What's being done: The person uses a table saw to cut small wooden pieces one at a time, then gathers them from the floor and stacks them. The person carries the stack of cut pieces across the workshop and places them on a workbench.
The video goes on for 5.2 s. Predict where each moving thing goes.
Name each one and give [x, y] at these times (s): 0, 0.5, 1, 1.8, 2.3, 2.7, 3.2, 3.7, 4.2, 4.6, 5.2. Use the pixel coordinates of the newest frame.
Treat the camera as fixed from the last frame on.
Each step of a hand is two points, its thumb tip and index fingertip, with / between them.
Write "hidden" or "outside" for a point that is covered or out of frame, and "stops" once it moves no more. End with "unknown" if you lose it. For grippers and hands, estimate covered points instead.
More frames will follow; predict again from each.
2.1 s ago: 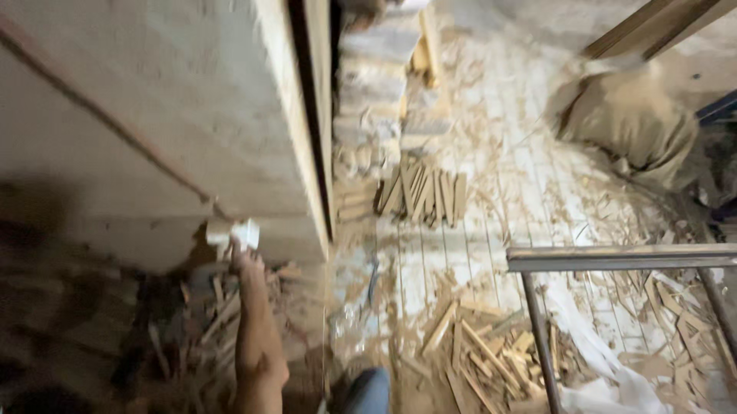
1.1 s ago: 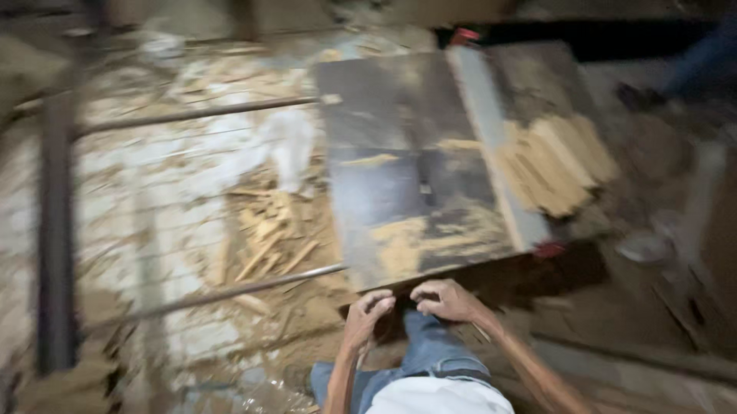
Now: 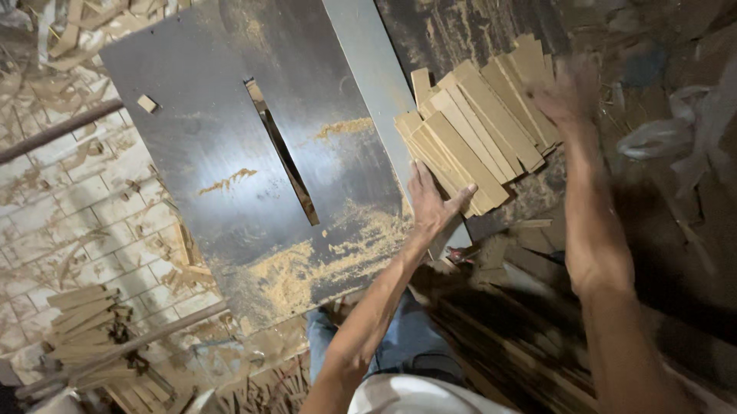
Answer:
bundle of thin wooden strips: [481, 124] [471, 131] [483, 132] [498, 122] [515, 129] [506, 136] [498, 140] [492, 144] [504, 145] [511, 143] [505, 150]
left hand: [475, 189]/[417, 161] [487, 176]/[418, 156] [456, 167]/[413, 157] [499, 164]/[425, 138] [524, 165]/[455, 126] [489, 154]/[469, 141] [488, 163]/[454, 142] [478, 165]/[455, 145] [488, 166]/[460, 142] [484, 172]/[463, 140] [478, 179]/[463, 145]
right hand: [516, 78]/[539, 58] [403, 83]/[400, 71] [468, 66]/[463, 35] [536, 73]/[524, 76] [556, 109]/[529, 106] [562, 121]/[534, 118] [548, 123]/[527, 125] [548, 139]/[526, 141] [561, 136]/[535, 138] [558, 140]/[530, 143] [561, 144]/[530, 147]

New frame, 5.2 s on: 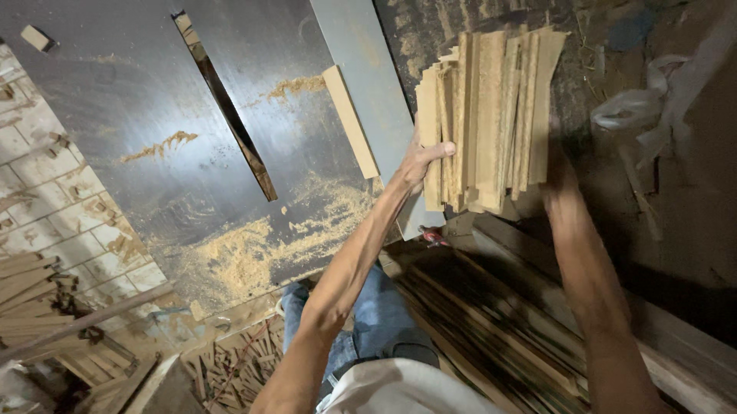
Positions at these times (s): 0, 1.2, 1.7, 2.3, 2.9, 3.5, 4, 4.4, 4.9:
bundle of thin wooden strips: [486, 118] [360, 109] [364, 114] [351, 116] [355, 132] [233, 233] [33, 371] outside outside
left hand: [454, 149]/[440, 108] [320, 148]/[331, 118] [318, 153]/[327, 120] [311, 159]/[299, 114] [314, 173]/[298, 122] [182, 322]/[168, 256] outside outside outside
right hand: [544, 112]/[510, 112] [418, 96]/[396, 93] [404, 104]/[388, 98] [387, 104]/[377, 109] [395, 114]/[381, 118] [275, 191]/[264, 195] [58, 312]/[66, 312] outside outside

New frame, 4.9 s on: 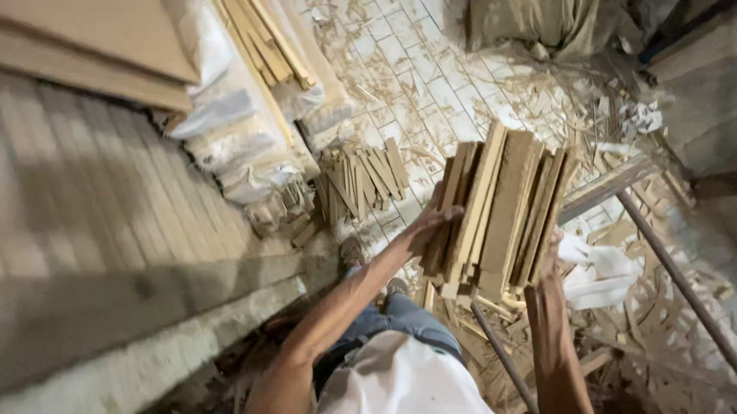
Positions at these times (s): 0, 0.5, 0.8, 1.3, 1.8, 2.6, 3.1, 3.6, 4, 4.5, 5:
bundle of thin wooden strips: [500, 213] [457, 145] [460, 70] outside outside outside outside outside outside outside outside
left hand: [458, 212]/[449, 184] [419, 136]/[428, 140] [421, 70]/[425, 64] outside outside outside outside outside outside outside outside
right hand: [549, 227]/[519, 218] [507, 148]/[480, 145] [507, 65]/[480, 72] outside outside outside outside outside outside outside outside

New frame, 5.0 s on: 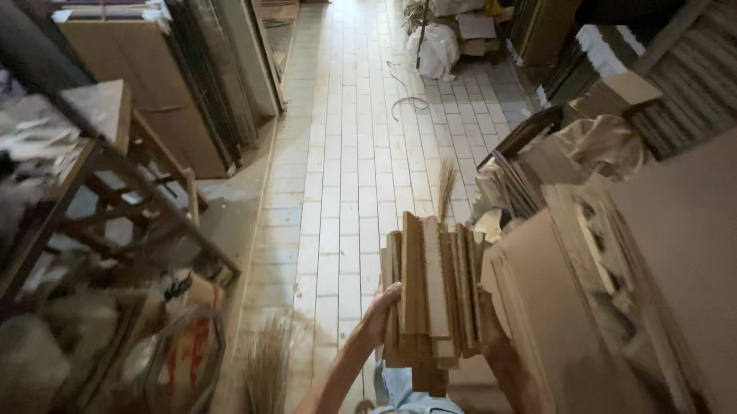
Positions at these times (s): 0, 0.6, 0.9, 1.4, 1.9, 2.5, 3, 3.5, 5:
bundle of thin wooden strips: [432, 296] [377, 137] [369, 93] [373, 32] outside outside outside outside outside
left hand: [400, 284]/[416, 285] [352, 122]/[359, 123] [348, 70]/[356, 76] [355, 23]/[363, 32] outside outside outside outside outside
right hand: [478, 288]/[449, 287] [413, 135]/[394, 140] [399, 94]/[384, 99] [395, 22]/[382, 29] outside outside outside outside outside

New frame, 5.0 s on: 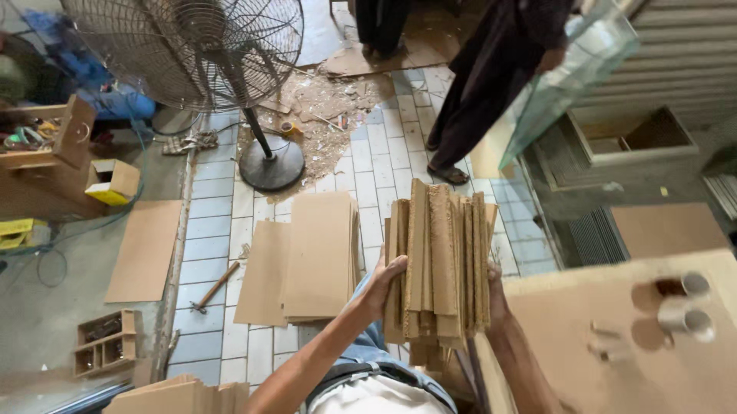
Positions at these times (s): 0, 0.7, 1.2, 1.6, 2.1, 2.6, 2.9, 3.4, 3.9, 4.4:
bundle of thin wooden strips: [438, 267] [401, 66] [344, 10] outside outside outside outside outside outside outside
left hand: [403, 259]/[404, 242] [373, 40]/[375, 47] outside outside outside outside outside outside outside outside
right hand: [493, 261]/[462, 262] [433, 54]/[420, 67] outside outside outside outside outside outside outside outside

